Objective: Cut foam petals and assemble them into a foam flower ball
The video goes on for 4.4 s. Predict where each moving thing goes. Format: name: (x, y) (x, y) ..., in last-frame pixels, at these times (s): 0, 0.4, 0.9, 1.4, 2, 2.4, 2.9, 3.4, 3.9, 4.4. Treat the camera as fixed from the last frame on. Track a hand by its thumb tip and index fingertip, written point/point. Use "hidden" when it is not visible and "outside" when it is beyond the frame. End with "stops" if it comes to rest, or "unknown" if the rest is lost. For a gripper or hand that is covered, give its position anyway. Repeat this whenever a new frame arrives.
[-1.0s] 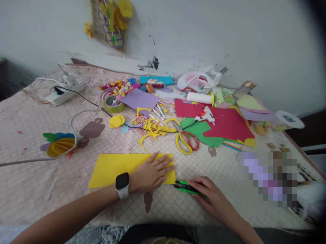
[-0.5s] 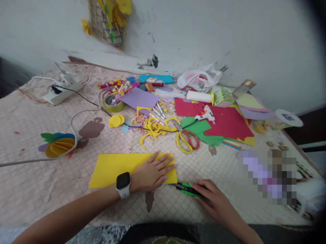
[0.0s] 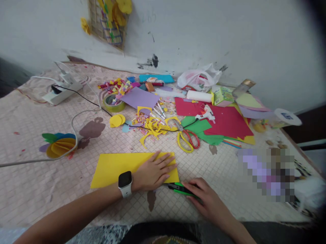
yellow foam sheet: (134, 167) (135, 167) (135, 168) (140, 166) (168, 164) stops
green and black utility knife: (182, 190) (174, 190) (168, 190) (173, 186) (204, 186) (198, 183) (195, 183) (191, 184) (184, 186) (174, 190)
left hand: (169, 177)/(177, 167) (169, 177)/(177, 166) (165, 178)/(174, 165) (139, 181)/(155, 174) (172, 192)/(182, 177) (162, 188)/(172, 176) (162, 188)/(173, 176) (162, 188)/(173, 175) (162, 188)/(174, 175) (163, 186)/(173, 173)
right hand: (190, 195)/(180, 185) (181, 196)/(172, 186) (176, 196)/(166, 185) (181, 190)/(171, 181) (211, 191)/(202, 181) (205, 187)/(195, 178) (202, 186)/(191, 178) (198, 186)/(187, 179) (193, 189)/(180, 182) (184, 192)/(172, 186)

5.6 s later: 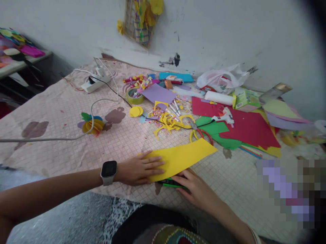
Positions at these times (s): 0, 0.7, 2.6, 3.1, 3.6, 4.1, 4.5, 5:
yellow foam sheet: (176, 159) (175, 160) (226, 126) (187, 147) stops
green and black utility knife: (171, 183) (170, 185) hidden (195, 170) (190, 170) (188, 170) (187, 169) (184, 170)
left hand: (152, 183)/(168, 173) (149, 181)/(164, 174) (198, 144)/(197, 142) (163, 160)/(172, 156) stops

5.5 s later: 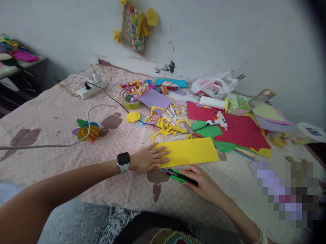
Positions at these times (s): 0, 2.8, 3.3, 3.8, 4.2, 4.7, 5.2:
yellow foam sheet: (185, 152) (176, 167) (176, 153) (177, 140) (180, 150) (178, 156) (177, 155)
green and black utility knife: (180, 177) (243, 171) stops
left hand: (160, 167)/(171, 161) (147, 164)/(153, 157) unknown
right hand: (185, 182)/(176, 173) (200, 173)/(194, 166) unknown

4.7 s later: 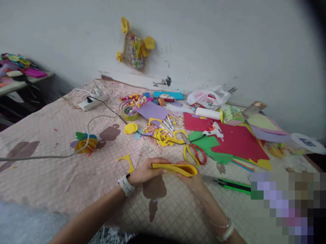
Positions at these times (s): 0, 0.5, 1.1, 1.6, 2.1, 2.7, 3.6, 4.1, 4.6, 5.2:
left hand: (169, 173)/(174, 166) (170, 170)/(176, 167) (171, 165)/(175, 163) (172, 165)/(175, 163) (167, 163)/(169, 161) (172, 169)/(175, 168) (171, 164)/(172, 163) stops
right hand: (175, 173)/(175, 167) (173, 170)/(174, 167) (174, 168)/(176, 163) (175, 169)/(176, 161) (181, 167)/(180, 166) (181, 170)/(182, 166) (178, 172)/(174, 171) (179, 171)/(177, 167) (177, 170)/(176, 162) (179, 160)/(180, 149)

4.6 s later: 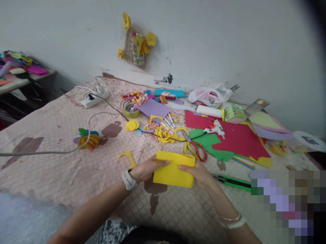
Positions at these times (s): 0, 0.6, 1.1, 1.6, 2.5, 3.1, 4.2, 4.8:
yellow foam sheet: (174, 169) (175, 169) (174, 179) (171, 173) (164, 169) (169, 171) (188, 184) (157, 141)
left hand: (173, 163)/(175, 162) (173, 161)/(175, 160) (176, 166)/(179, 166) (169, 164)/(171, 164) (159, 160)/(161, 159) (155, 160)/(157, 151) (188, 177)/(188, 183) (150, 134)/(152, 140)
right hand: (178, 166)/(177, 159) (180, 157)/(181, 146) (162, 168)/(161, 155) (180, 166)/(178, 158) (181, 168)/(182, 176) (189, 173)/(191, 181) (197, 178)/(198, 186) (223, 167)/(220, 167)

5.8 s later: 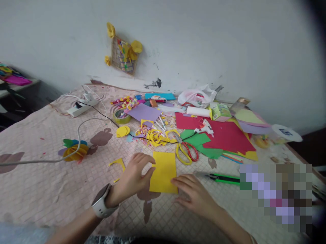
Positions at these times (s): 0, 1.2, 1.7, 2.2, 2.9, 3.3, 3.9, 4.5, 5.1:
yellow foam sheet: (164, 172) (164, 164) (165, 163) (165, 167) stops
green and black utility knife: (225, 178) (214, 185) (210, 184) (204, 190) (186, 189) (187, 192) (186, 195) (180, 195) (177, 199)
left hand: (152, 166)/(156, 164) (161, 178)/(163, 172) (162, 179)/(163, 173) (168, 191)/(170, 173) (171, 192)/(182, 181) (171, 192)/(182, 181) (171, 202)/(182, 180) (172, 193)/(182, 180) (172, 190)/(181, 179)
right hand: (178, 192)/(173, 181) (208, 193)/(203, 191) (207, 193)/(203, 192) (204, 200)/(198, 192) (191, 197)/(183, 187) (193, 201)/(184, 190) (192, 204)/(184, 193) (186, 204)/(179, 194) (185, 208)/(179, 197)

